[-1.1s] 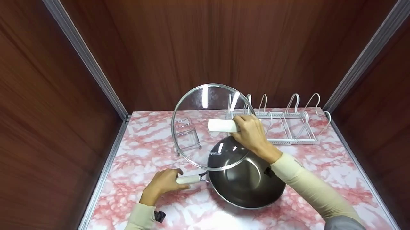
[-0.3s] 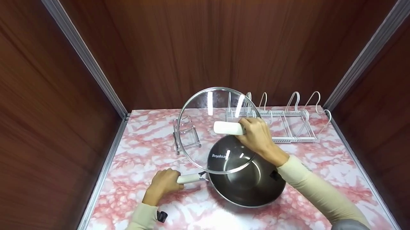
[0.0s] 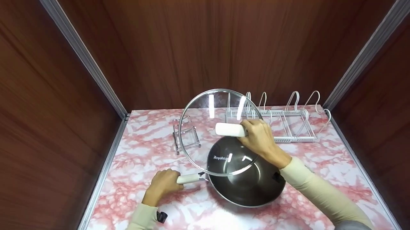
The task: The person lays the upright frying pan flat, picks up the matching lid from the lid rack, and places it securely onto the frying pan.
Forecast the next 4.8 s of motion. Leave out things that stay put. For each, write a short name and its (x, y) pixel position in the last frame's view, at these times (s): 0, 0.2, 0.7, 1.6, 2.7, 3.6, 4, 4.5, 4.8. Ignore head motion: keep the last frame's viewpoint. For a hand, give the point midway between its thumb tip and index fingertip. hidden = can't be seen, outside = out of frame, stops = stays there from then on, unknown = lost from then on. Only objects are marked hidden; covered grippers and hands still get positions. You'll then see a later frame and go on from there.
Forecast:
glass pan lid with white handle: (221, 132) (223, 134) (228, 138) (235, 146) (242, 155) (244, 161) (245, 163) stops
right hand: (244, 128) (245, 130) (249, 134) (256, 141) (264, 149) (265, 155) (266, 156) (267, 159) (267, 160)

